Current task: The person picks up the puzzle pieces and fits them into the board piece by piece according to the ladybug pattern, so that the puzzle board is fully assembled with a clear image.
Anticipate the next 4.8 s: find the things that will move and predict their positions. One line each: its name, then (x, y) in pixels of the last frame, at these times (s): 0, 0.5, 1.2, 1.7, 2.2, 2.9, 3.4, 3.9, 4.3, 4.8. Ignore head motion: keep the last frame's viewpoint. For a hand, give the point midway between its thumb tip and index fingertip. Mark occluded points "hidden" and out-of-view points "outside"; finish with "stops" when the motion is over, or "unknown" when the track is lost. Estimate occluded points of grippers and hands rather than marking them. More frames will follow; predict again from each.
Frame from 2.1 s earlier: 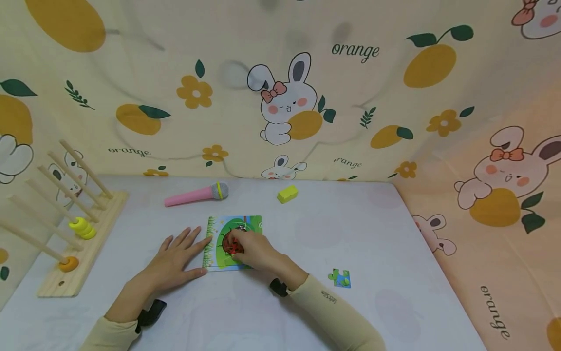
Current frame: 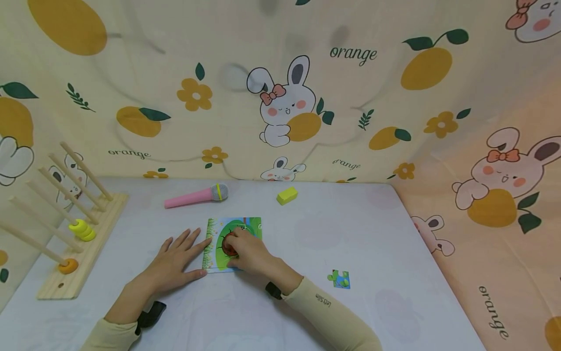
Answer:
blue and green puzzle piece: (340, 279) (340, 279) (340, 279) (340, 279) (339, 278) (338, 278) (339, 278) (315, 269) (278, 253) (256, 253)
right hand: (233, 259) (233, 261) (238, 278) (247, 272) (327, 270) (344, 278) (345, 280) (322, 267) (280, 248) (253, 251)

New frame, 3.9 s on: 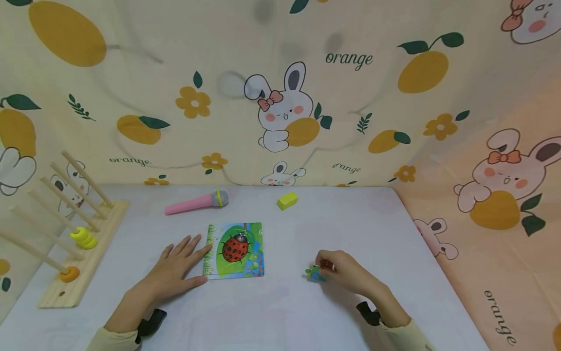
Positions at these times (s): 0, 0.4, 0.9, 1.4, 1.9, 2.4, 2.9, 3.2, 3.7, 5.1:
blue and green puzzle piece: (316, 274) (278, 258) (256, 259) (254, 262) (252, 265) hidden hidden hidden hidden hidden
right hand: (323, 271) (280, 253) (253, 256) (251, 261) (250, 263) (249, 264) (250, 264) (251, 266) (248, 276) (249, 285)

